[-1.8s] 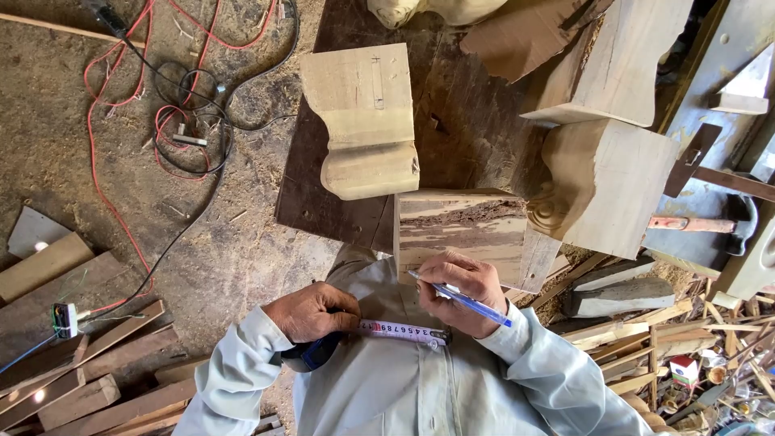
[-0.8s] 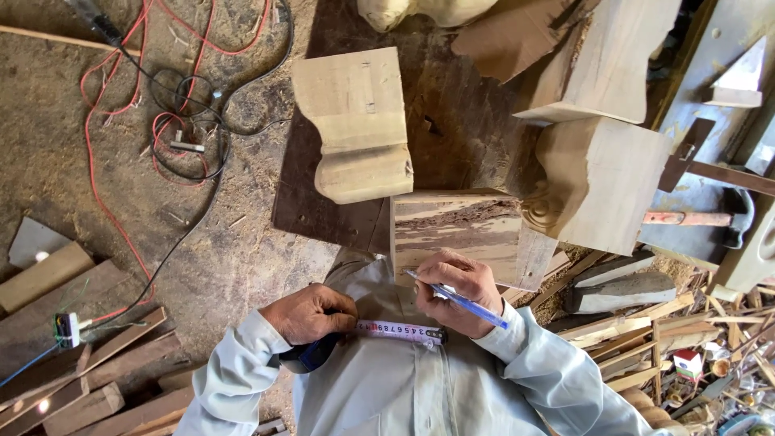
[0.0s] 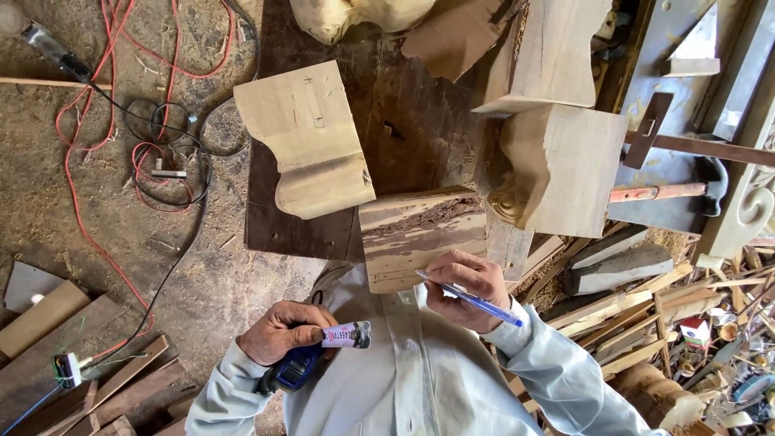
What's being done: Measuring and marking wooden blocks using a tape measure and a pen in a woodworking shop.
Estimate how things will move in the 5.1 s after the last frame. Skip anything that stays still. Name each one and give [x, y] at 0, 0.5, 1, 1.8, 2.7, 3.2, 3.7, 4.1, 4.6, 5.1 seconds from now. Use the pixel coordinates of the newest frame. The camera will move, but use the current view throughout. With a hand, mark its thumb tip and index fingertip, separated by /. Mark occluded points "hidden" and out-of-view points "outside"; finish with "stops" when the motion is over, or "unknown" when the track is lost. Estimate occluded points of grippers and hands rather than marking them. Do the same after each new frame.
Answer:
blue ballpoint pen: [472, 299] [472, 301] [472, 302] [473, 303] [471, 304] [517, 272] [497, 272] [528, 323] [542, 319] [554, 315]
blue tape measure: [300, 362] [300, 363] [299, 362] [297, 359] [293, 357] [309, 345] [319, 357] [345, 310] [370, 286] [388, 271]
dark-streaked wooden block: [423, 237] [423, 237] [423, 237] [423, 237] [423, 237] [423, 241] [416, 254] [453, 267] [470, 251] [480, 237]
left hand: [320, 335]/[332, 339] [321, 335]/[333, 339] [321, 332]/[332, 339] [321, 328]/[332, 335] [317, 324]/[329, 328] [323, 310]/[330, 319] [345, 326]/[327, 337] [370, 277]/[360, 290] [381, 259]/[381, 268] [397, 244]/[394, 258]
right hand: [428, 281]/[431, 281] [427, 284]/[431, 284] [427, 285]/[430, 285] [429, 286]/[430, 288] [427, 283]/[429, 286] [485, 251]/[489, 242] [461, 255]/[510, 249] [489, 308]/[512, 302] [536, 287]/[520, 254] [524, 290]/[520, 306]

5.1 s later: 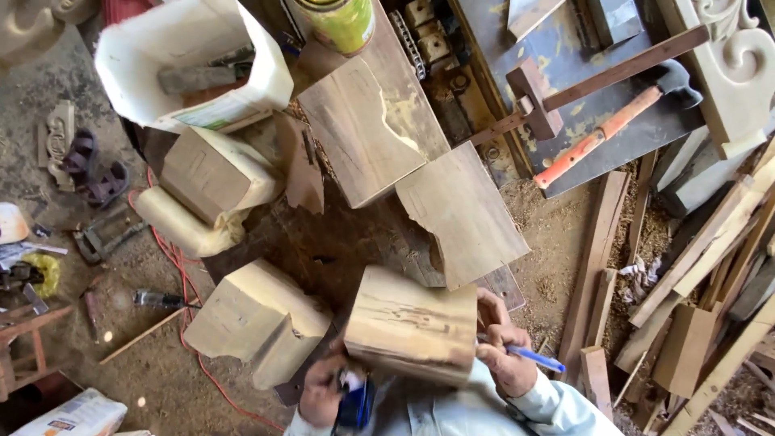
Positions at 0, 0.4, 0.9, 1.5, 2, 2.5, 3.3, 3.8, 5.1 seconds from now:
blue ballpoint pen: [528, 355] [503, 363] [419, 354] [468, 262] [498, 299] [556, 362] [639, 227] [679, 255] [526, 274]
blue tape measure: [354, 400] [354, 395] [304, 406] [322, 419] [369, 395] [474, 376] [450, 355] [470, 320] [464, 324]
dark-streaked wooden block: [412, 325] [398, 328] [332, 288] stops
pale wooden block with carved scroll: [461, 214] [461, 214] [461, 214] [451, 209] [447, 283] [459, 266] stops
left hand: [347, 373]/[360, 380] [349, 383]/[360, 375] [314, 405]/[323, 397] [309, 425]/[329, 407] [359, 392]/[354, 375] [472, 375]/[470, 377] [433, 410]/[437, 344] [394, 377]/[444, 338] [395, 377]/[441, 337]
right hand: [478, 350]/[497, 359] [452, 360]/[480, 369] [394, 328]/[399, 315] [464, 282]/[493, 254] [504, 298]/[481, 268] [517, 385]/[530, 377] [563, 247]/[558, 248] [628, 219]/[614, 253] [486, 299]/[482, 296]

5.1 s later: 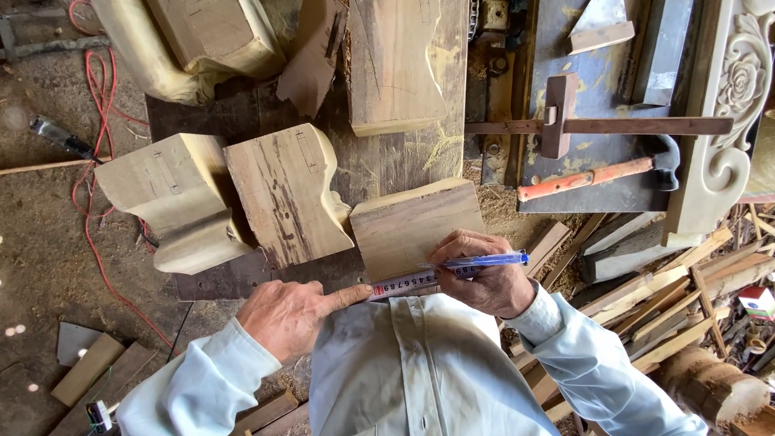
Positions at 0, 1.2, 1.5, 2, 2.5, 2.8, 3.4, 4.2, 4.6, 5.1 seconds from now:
blue ballpoint pen: [482, 260] [461, 287] [452, 291] [431, 291] [430, 288] [427, 289] [430, 285] [427, 289] stops
blue tape measure: [397, 286] [391, 288] [387, 289] stops
right hand: [436, 268]/[433, 264] [418, 279]/[417, 283] [405, 291]/[403, 287] [387, 290]/[383, 291] stops

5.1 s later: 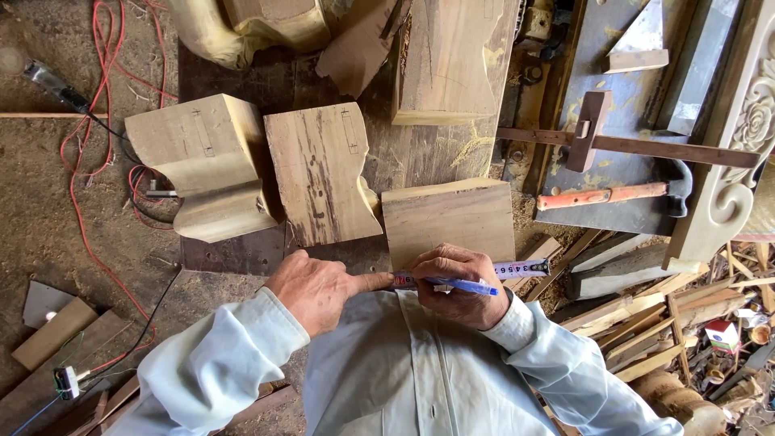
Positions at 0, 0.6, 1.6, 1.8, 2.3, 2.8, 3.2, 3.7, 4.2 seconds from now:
blue ballpoint pen: [459, 285] [476, 277] [457, 288] [457, 289] [458, 288] [498, 288] stops
blue tape measure: [404, 280] [406, 300] [395, 308] [396, 307] [394, 306] [402, 301] stops
left hand: [333, 294]/[391, 274] [338, 307]/[384, 296] [324, 335]/[377, 319] [328, 334]/[376, 318] [325, 332]/[374, 316] [326, 324]/[376, 309] stops
right hand: [414, 278]/[412, 279] [421, 275]/[419, 272] [419, 278]/[416, 276] [420, 280]/[417, 279] [421, 280]/[416, 277] [453, 281]/[453, 276] [451, 275]/[450, 271] [451, 274]/[452, 271] [447, 279]/[448, 273]

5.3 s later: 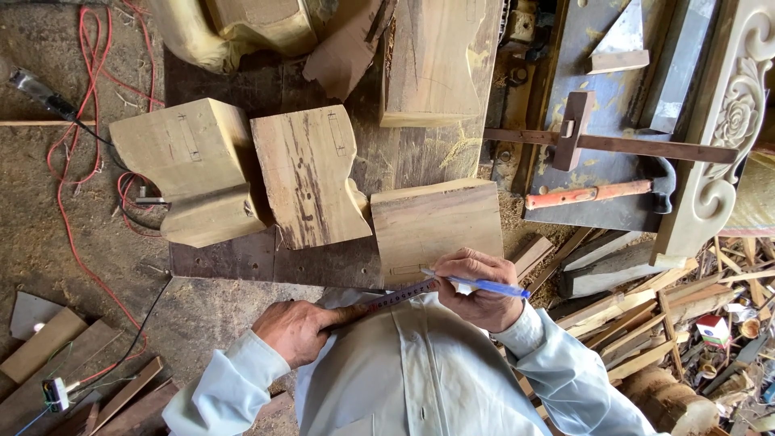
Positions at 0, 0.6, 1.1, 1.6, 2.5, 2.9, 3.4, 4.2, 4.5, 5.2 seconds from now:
blue ballpoint pen: [482, 285] [480, 285] [442, 287] [439, 289] [515, 234] [526, 274] [530, 225] [477, 298] [545, 331] [474, 267]
blue tape measure: [392, 299] [391, 298] [379, 304] [379, 304] [314, 371] [415, 353] [455, 354] [292, 393] [344, 313] [372, 266]
pale wooden block with carved scroll: [437, 229] [437, 229] [437, 229] [437, 229] [438, 240] [439, 261] [452, 243] [420, 265] [408, 270] [408, 270]
left hand: [314, 327]/[371, 309] [315, 329]/[367, 310] [316, 332]/[364, 314] [311, 334]/[363, 314] [323, 348]/[328, 348] [410, 311]/[416, 316] [452, 313]/[456, 316] [295, 358]/[310, 367] [318, 326]/[319, 341] [336, 266]/[323, 284]
right hand: [436, 277]/[436, 273] [438, 275]/[437, 274] [406, 278]/[401, 277] [402, 278]/[399, 276] [486, 233]/[489, 213] [481, 298]/[500, 245] [493, 214]/[501, 211] [439, 320]/[460, 287] [517, 328]/[490, 290] [425, 251]/[419, 247]

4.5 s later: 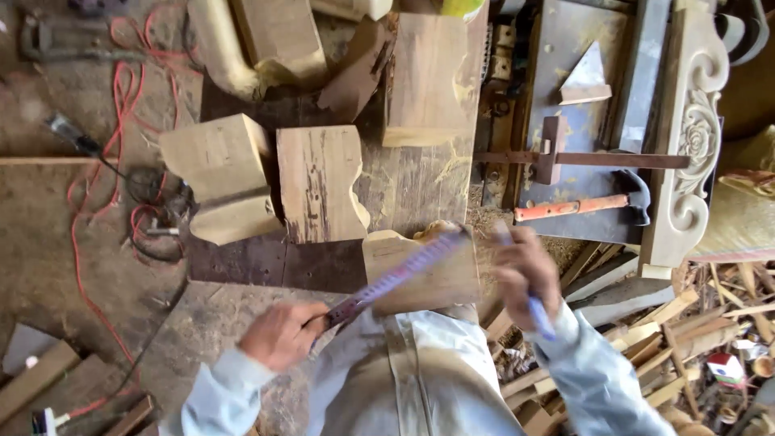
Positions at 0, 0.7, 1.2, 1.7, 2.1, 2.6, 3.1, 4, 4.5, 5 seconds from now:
blue ballpoint pen: [530, 297] [467, 246] [463, 246] [450, 242] [447, 241] [424, 244] [416, 246] [429, 244] [411, 254] [411, 254]
blue tape measure: [351, 308] [377, 260] [380, 258] [380, 258] [380, 258] [371, 259] [369, 259] [389, 296] [389, 304] [389, 304]
left hand: [326, 318]/[327, 335] [346, 257]/[333, 277] [354, 255]/[335, 276] [358, 255]/[337, 277] [357, 255]/[336, 277] [360, 256]/[336, 279] [345, 260]/[335, 276] [365, 291]/[344, 316] [349, 306]/[350, 322] [350, 304]/[348, 319]
right hand: [505, 291]/[482, 269] [425, 235]/[419, 232] [424, 235]/[420, 232] [407, 242]/[410, 239] [403, 241]/[405, 239] [379, 245]/[380, 243] [375, 249]/[377, 244] [384, 245]/[386, 245] [373, 248]/[373, 245] [374, 248]/[374, 245]

